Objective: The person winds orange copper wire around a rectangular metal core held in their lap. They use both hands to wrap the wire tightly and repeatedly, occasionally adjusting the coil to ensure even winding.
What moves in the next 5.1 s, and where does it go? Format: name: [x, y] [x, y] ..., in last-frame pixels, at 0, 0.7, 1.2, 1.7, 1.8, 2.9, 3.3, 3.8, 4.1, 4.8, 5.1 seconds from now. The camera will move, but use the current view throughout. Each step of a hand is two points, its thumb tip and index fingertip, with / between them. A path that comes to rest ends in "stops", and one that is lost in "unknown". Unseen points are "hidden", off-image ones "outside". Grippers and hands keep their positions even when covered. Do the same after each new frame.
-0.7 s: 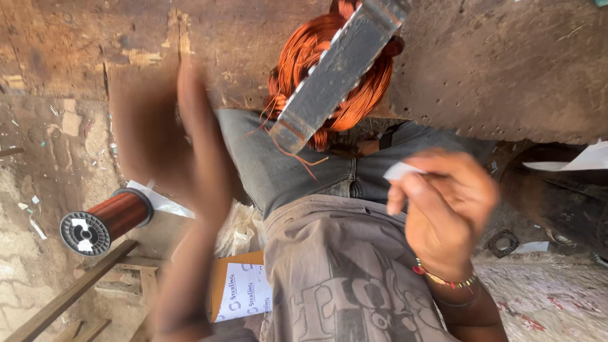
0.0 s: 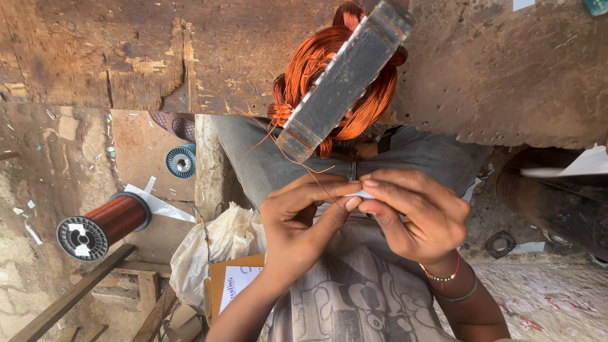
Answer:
metal stator core with orange copper coils: [343, 82] [350, 84] [353, 81] [361, 90] [364, 89] [348, 87] [351, 91] [342, 80] [361, 70] [339, 87] [341, 85]
left hand: [350, 204]/[354, 185] [301, 72]/[302, 41] [316, 78]/[321, 51] [317, 84]/[319, 58] [315, 84]/[316, 59] [314, 82]/[313, 59] [320, 84]/[313, 64] [319, 49]/[310, 12] [382, 74]/[388, 10] [301, 80]/[300, 59] [303, 77]/[306, 67]
right hand: [365, 197]/[374, 180] [354, 124]/[363, 118] [350, 117]/[358, 110] [345, 124]/[360, 116] [352, 123]/[362, 120] [357, 115]/[350, 103] [356, 130]/[343, 116] [363, 127]/[358, 126] [365, 131]/[368, 138] [350, 118]/[331, 93] [368, 107]/[371, 106]

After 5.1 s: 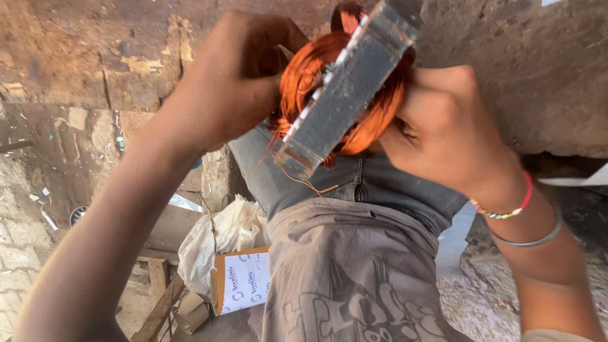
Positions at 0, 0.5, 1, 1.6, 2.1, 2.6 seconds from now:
metal stator core with orange copper coils: [347, 88] [346, 94] [340, 89] [370, 66] [336, 85] [333, 82]
left hand: [306, 81]/[309, 70] [320, 82]/[307, 70] [307, 90]/[302, 66] [405, 55]/[336, 40] [369, 96]/[361, 55] [353, 94]/[337, 59]
right hand: [375, 113]/[377, 111] [362, 107]/[369, 114] [378, 115]/[376, 116] [357, 124]/[344, 117] [326, 129]/[322, 115] [328, 133]/[318, 129]

